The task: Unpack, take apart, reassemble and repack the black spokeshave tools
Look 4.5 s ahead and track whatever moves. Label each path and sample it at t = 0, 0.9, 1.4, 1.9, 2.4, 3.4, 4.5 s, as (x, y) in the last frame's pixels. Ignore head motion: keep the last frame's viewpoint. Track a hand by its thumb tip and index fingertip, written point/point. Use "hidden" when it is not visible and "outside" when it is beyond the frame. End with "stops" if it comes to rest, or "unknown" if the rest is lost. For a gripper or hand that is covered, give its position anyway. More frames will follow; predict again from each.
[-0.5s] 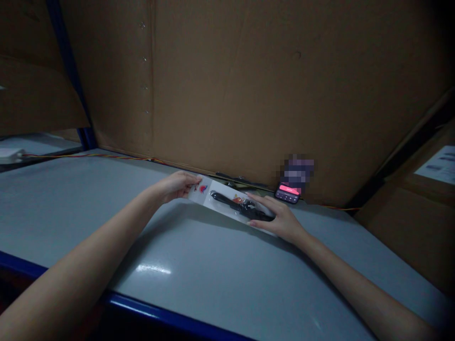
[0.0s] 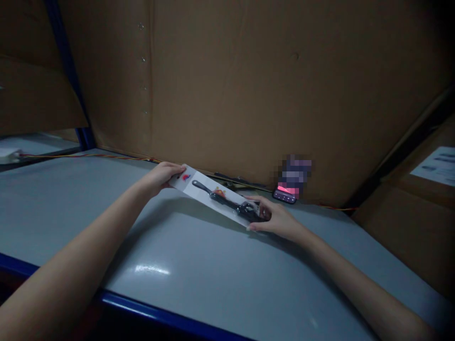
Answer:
white printed backing card: (212, 195) (182, 181) (170, 181) (156, 181) stops
clear plastic blister shell: (247, 210) (256, 215) (262, 209) (252, 203) (241, 207) (207, 190) (182, 188)
black spokeshave: (247, 211) (255, 216) (260, 211) (251, 206) (243, 210) (178, 159) (186, 168)
small silver thumb screw: hidden hidden hidden hidden hidden (178, 154) (188, 164)
left hand: (191, 170)/(190, 174) (159, 160)/(155, 161) unknown
right hand: (250, 228)/(247, 199) (269, 234)/(260, 214) (273, 224)/(266, 208) (263, 220)/(257, 202) (255, 221)/(244, 204) (230, 216)/(230, 187) (200, 194)/(195, 185)

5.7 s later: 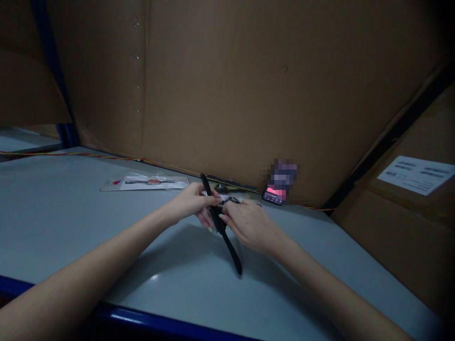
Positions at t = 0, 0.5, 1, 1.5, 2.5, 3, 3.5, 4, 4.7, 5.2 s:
black spokeshave: (218, 220) (214, 233) (219, 217) (219, 219) (222, 211) stops
left hand: (226, 203)/(222, 200) (223, 216)/(226, 216) (223, 202)/(220, 199) (225, 201)/(220, 199) (228, 197)/(222, 194) stops
right hand: (222, 218)/(224, 220) (222, 236)/(217, 236) (226, 220)/(227, 217) (237, 215)/(224, 214) (236, 209)/(229, 206) (231, 215)/(229, 215) (235, 209)/(227, 205) (235, 212)/(221, 207) (230, 212)/(226, 205) (234, 215)/(222, 209)

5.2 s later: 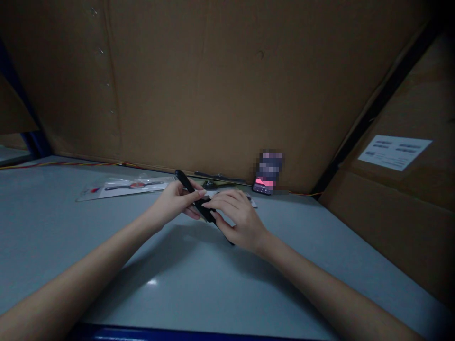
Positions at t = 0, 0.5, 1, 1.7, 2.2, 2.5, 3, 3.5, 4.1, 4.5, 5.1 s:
black spokeshave: (205, 208) (207, 209) (207, 210) (209, 213) (207, 209) (207, 208) (208, 211) (202, 223) (202, 219) (203, 218) (204, 216)
left hand: (208, 194)/(204, 192) (210, 195)/(205, 192) (209, 196)/(204, 194) (208, 205)/(202, 195) (206, 204)/(201, 193) (206, 202)/(201, 193) (208, 203)/(202, 194) (203, 212)/(202, 204) (204, 211)/(201, 200) (205, 208)/(201, 200) (203, 206)/(200, 197)
right hand: (217, 214)/(204, 209) (215, 209)/(212, 203) (210, 214)/(207, 212) (215, 209)/(205, 202) (215, 210)/(211, 210) (217, 212)/(210, 212) (216, 209)/(208, 207) (210, 220)/(204, 222) (210, 220)/(204, 218) (212, 216)/(201, 213) (207, 212)/(213, 213)

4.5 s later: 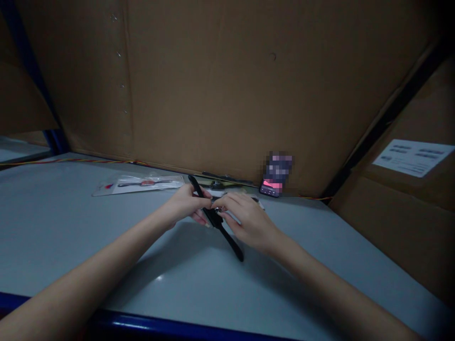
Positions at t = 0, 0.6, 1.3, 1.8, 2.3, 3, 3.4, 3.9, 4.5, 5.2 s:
black spokeshave: (213, 216) (214, 214) (214, 211) (213, 212) (209, 217) (204, 228) (206, 224) (206, 209) (216, 212) (213, 203)
small silver thumb screw: (219, 209) (220, 204) (221, 204) hidden hidden hidden hidden (230, 208) stops
black spokeshave cap and blade: hidden hidden hidden hidden hidden hidden hidden (208, 206) (221, 207) (248, 199)
left hand: (216, 206)/(212, 199) (214, 204)/(210, 195) (215, 203)/(210, 193) (214, 204)/(209, 193) (210, 209)/(209, 200) (207, 219)/(210, 210) (206, 215)/(208, 209) (206, 201)/(202, 193) (218, 205)/(211, 195) (211, 196)/(206, 190)
right hand: (223, 215)/(213, 210) (218, 211)/(223, 212) (224, 212)/(220, 203) (221, 210)/(218, 210) (218, 216)/(213, 215) (215, 230)/(211, 232) (215, 224)/(209, 224) (231, 210)/(230, 207) (222, 209)/(218, 205) (248, 197)/(249, 199)

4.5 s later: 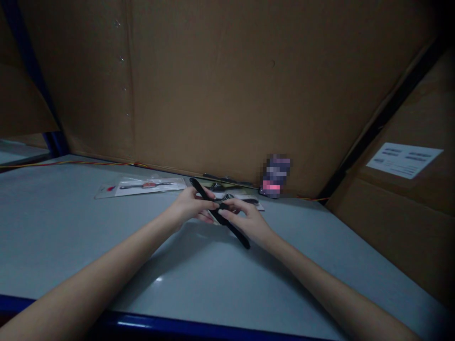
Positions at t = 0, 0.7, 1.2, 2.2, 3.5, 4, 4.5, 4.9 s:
black spokeshave: (219, 213) (214, 205) (227, 213) (220, 222) stops
black spokeshave cap and blade: (223, 208) (249, 201) (253, 213) (250, 217) stops
white printed backing card: (227, 200) (227, 200) (227, 200) (227, 201) (226, 192) (232, 186) stops
clear plastic blister shell: (230, 197) (230, 197) (230, 197) (230, 199) (233, 191) (237, 190) stops
black spokeshave: (229, 198) (229, 198) (229, 198) (230, 200) (233, 192) (238, 193) stops
left hand: (220, 206)/(213, 197) (214, 198)/(209, 192) (213, 200)/(215, 200) (203, 222)/(187, 221) (204, 194)/(201, 185) (214, 187)/(211, 174) (208, 184)/(201, 183) (204, 181)/(203, 181)
right hand: (224, 210)/(221, 207) (249, 199)/(250, 201) (253, 215)/(250, 209) (247, 208)/(245, 200) (237, 199)/(234, 185) (231, 201)/(235, 171) (234, 202)/(235, 171) (236, 203)/(236, 171)

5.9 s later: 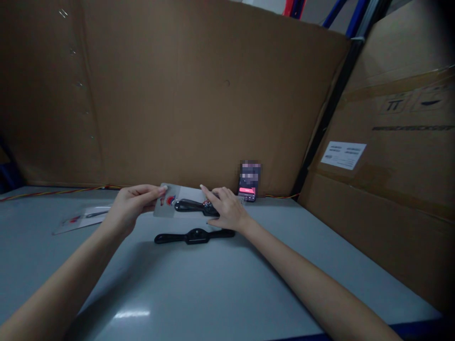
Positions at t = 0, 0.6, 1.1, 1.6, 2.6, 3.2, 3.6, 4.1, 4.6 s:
white printed backing card: (196, 201) (198, 202) (200, 203) (203, 203) (193, 198) (186, 191) (154, 179) (124, 183) (141, 218)
clear plastic blister shell: (208, 206) (209, 206) (210, 209) (212, 208) (214, 206) (222, 202) (225, 196) (230, 193) (210, 201)
black spokeshave: (209, 208) (210, 210) (211, 212) (213, 211) (215, 208) (222, 203) (225, 198) (233, 195) (213, 204)
left hand: (166, 191)/(167, 193) (167, 189)/(168, 192) (170, 195)/(171, 195) (171, 199)/(177, 194) (160, 190)/(162, 190) (150, 182)/(153, 181) (108, 170)/(109, 165) (84, 181)/(77, 178) (136, 204)/(134, 195)
right hand: (209, 220)/(203, 187) (211, 220)/(204, 188) (211, 223)/(205, 189) (213, 223)/(206, 189) (210, 227)/(206, 188) (222, 216)/(228, 203) (230, 206)/(229, 200) (239, 204)/(237, 196) (220, 216)/(213, 202)

